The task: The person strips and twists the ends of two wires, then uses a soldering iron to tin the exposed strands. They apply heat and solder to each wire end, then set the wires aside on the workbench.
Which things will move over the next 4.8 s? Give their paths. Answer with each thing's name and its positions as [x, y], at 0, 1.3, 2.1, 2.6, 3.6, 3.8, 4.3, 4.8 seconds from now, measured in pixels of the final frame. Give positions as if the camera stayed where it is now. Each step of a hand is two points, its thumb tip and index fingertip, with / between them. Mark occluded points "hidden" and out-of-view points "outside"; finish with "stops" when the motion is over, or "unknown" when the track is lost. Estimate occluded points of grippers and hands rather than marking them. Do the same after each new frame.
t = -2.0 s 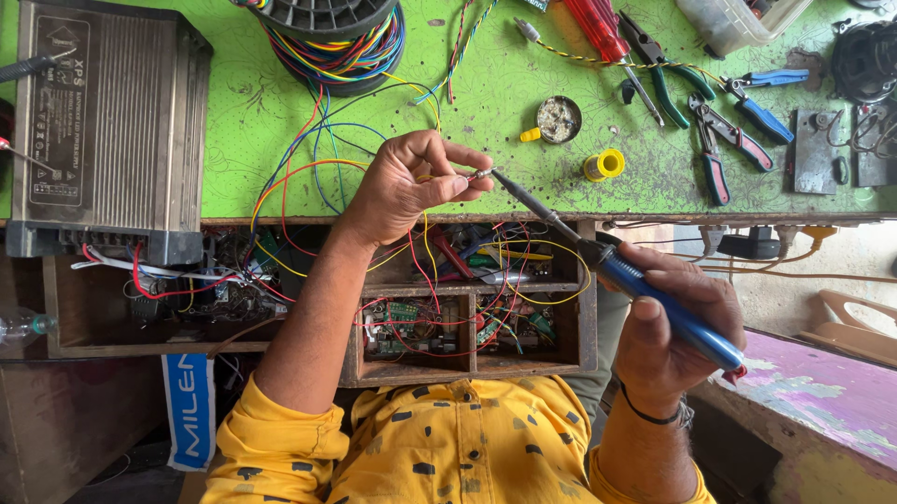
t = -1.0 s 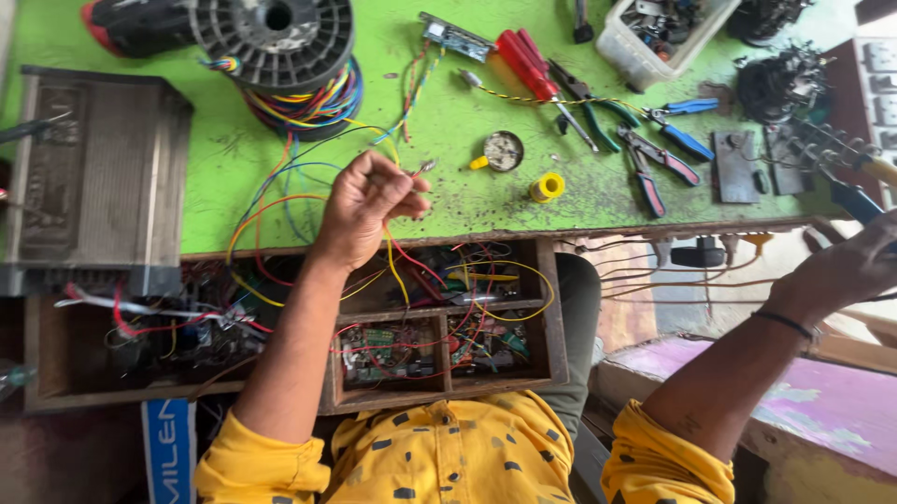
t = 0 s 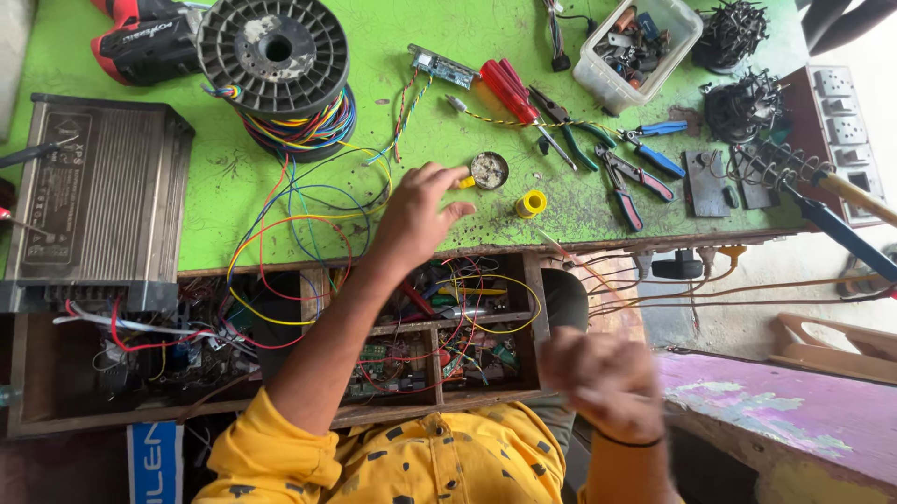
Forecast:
red and yellow wire pair with metal plug: [589, 273] [572, 305] [565, 306] [523, 289] [454, 309] [464, 308] [468, 324] [471, 324]
small yellow plug sleeve: [465, 182] [468, 290] [475, 294] [477, 288] [468, 313] [477, 308] [485, 296] [483, 299]
left hand: [473, 209]/[465, 178] [467, 304]/[473, 281] [476, 309]/[478, 287] [451, 304]/[474, 267] [446, 325]/[445, 287] [461, 312]/[462, 295] [473, 294]/[474, 282] [473, 294]/[472, 286]
right hand: [589, 395]/[579, 399] [508, 284]/[514, 277] [507, 290]/[517, 284] [497, 292]/[490, 276] [476, 324]/[478, 307] [478, 321]/[478, 298] [498, 292]/[487, 298] [495, 292]/[479, 303]

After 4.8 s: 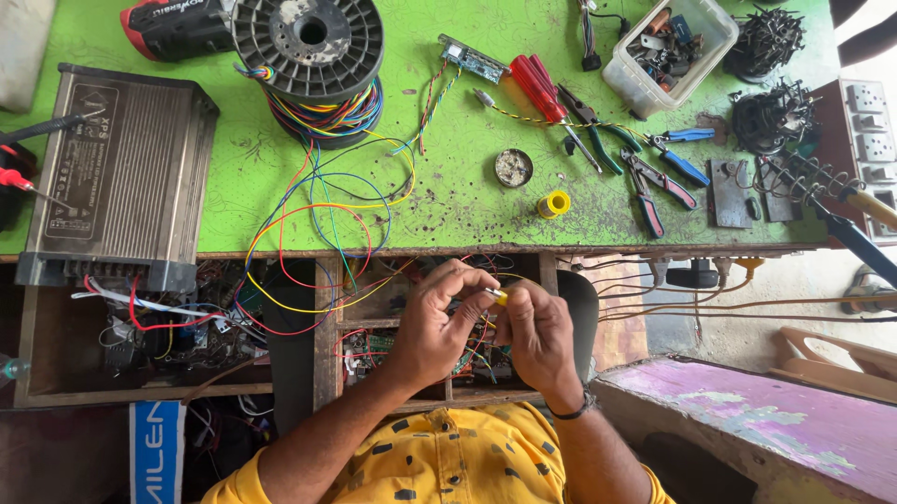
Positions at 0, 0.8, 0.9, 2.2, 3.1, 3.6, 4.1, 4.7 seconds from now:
red and yellow wire pair with metal plug: [485, 322] [502, 300] [508, 303] [482, 334] [475, 365] [482, 327] [490, 247] [478, 201]
small yellow plug sleeve: [500, 298] [435, 268] [442, 283] [421, 331] [399, 358] [446, 329] hidden hidden
left hand: [490, 292]/[488, 284] [436, 271]/[441, 265] [436, 278]/[438, 278] [442, 342]/[442, 335] [416, 373]/[408, 367] [473, 339]/[465, 336] [480, 246]/[476, 236] [476, 205]/[467, 197]
right hand: [511, 291]/[493, 301] [555, 308]/[537, 297] [608, 276]/[627, 258] [501, 318]/[507, 300] [575, 339]/[552, 347] [493, 339]/[487, 327] [497, 251]/[498, 236] [479, 227]/[490, 207]

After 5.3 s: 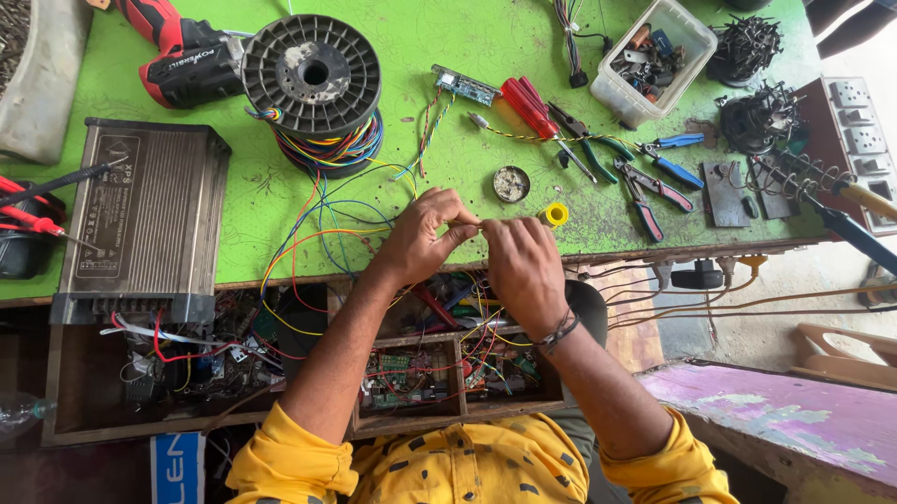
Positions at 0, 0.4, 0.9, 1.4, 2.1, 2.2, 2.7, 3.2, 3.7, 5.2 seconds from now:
red and yellow wire pair with metal plug: [481, 224] [474, 226] [477, 228] [478, 231] [487, 234] [488, 242] [483, 241] [489, 232] [486, 226] [486, 213]
left hand: [479, 230]/[473, 225] [469, 228]/[462, 224] [477, 237]/[471, 230] [474, 228]/[476, 220] [483, 238]/[480, 233] [481, 234]/[475, 234] [484, 241]/[481, 236] [486, 233]/[478, 226] [481, 224]/[475, 223] [482, 207]/[475, 205]
right hand: [495, 246]/[492, 228] [481, 243]/[485, 233] [485, 254]/[489, 233] [491, 237]/[492, 238] [486, 226]/[481, 248] [497, 232]/[507, 222] [493, 249]/[511, 224] [499, 235]/[508, 223] [485, 239]/[494, 216] [495, 216]/[500, 225]

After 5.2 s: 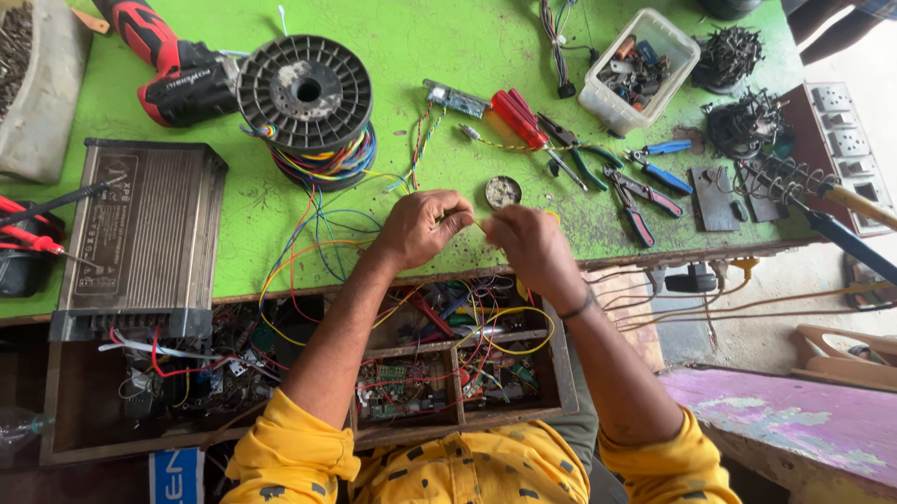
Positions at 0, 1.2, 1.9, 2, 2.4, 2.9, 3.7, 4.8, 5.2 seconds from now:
red and yellow wire pair with metal plug: [479, 223] [460, 205] [468, 195] [469, 194] [465, 196] [475, 176] [471, 175] [484, 175] [481, 171]
left hand: [475, 216]/[468, 215] [463, 183]/[459, 184] [461, 177]/[456, 179] [462, 182]/[458, 184] [463, 194]/[461, 196] [459, 178]/[462, 180] [447, 165]/[435, 161] [452, 170]/[444, 166] [446, 172]/[431, 160]
right hand: [488, 225]/[493, 234] [455, 213]/[475, 188] [454, 214]/[476, 176] [461, 211]/[474, 183] [473, 189]/[484, 174] [496, 179]/[495, 182] [509, 181]/[510, 186] [534, 178]/[541, 190] [541, 176]/[545, 185]

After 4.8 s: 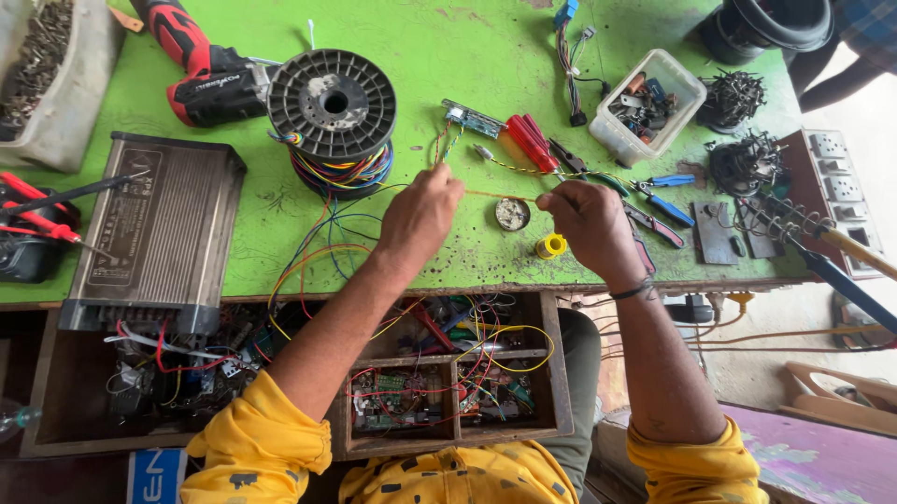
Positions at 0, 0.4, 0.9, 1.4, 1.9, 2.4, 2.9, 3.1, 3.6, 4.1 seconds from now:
red and yellow wire pair with metal plug: [493, 195] [491, 191] [490, 191] [491, 186] [492, 192] [404, 238] [404, 242] [402, 238] [406, 238] [422, 243]
small yellow plug sleeve: hidden [418, 164] [413, 166] [409, 168] [398, 179] [387, 192] [388, 189] [388, 188] [388, 190] [395, 195]
blue-handled wire cutters: [657, 193] [657, 193] [657, 193] [657, 193] [657, 193] [657, 193] [658, 189] [650, 191] [676, 251] [539, 297]
left hand: [462, 187]/[454, 183] [457, 189]/[442, 176] [445, 182]/[437, 179] [440, 180]/[435, 177] [448, 191]/[431, 161] [498, 208]/[504, 208] [490, 194]/[490, 188] [495, 209]/[493, 208] [493, 219]/[497, 215] [518, 248]/[515, 245]
right hand: [542, 201]/[548, 213] [549, 199]/[552, 209] [556, 197]/[563, 210] [566, 193]/[574, 204] [587, 193]/[585, 194] [612, 190]/[628, 182] [652, 197]/[670, 179] [646, 203]/[660, 180] [695, 268]/[674, 252] [521, 313]/[545, 285]

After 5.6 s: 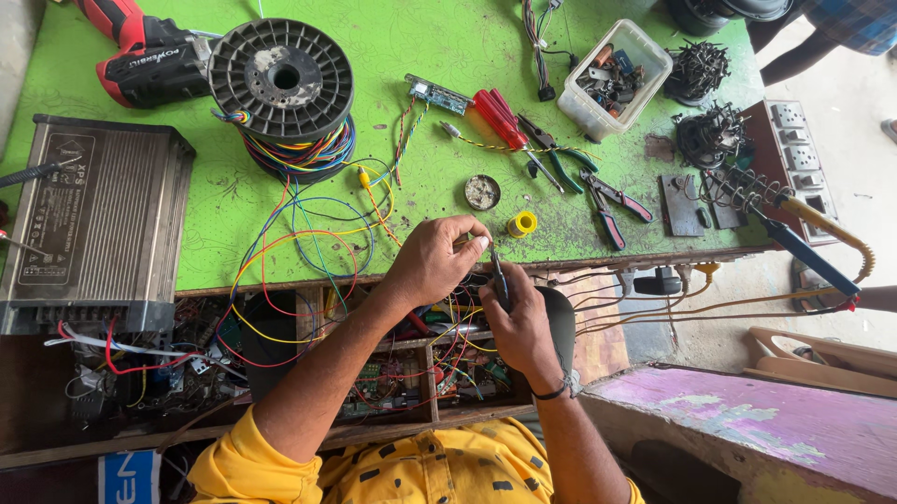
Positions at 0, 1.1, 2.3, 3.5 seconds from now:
red and yellow wire pair with metal plug: [391, 234] [499, 57] [446, 194] [505, 176]
small yellow plug sleeve: [363, 178] hidden hidden [436, 272]
blue-handled wire cutters: [499, 279] [605, 136] [506, 267] [539, 226]
yellow and black twisted wire with grey plug: [512, 148] [550, 130] [456, 217] [510, 179]
left hand: [487, 236]/[484, 238] [502, 72]/[480, 81] [403, 64]/[435, 61] [510, 183]/[512, 189]
right hand: [483, 293]/[492, 273] [571, 137]/[581, 122] [485, 269]/[480, 259] [504, 221]/[514, 175]

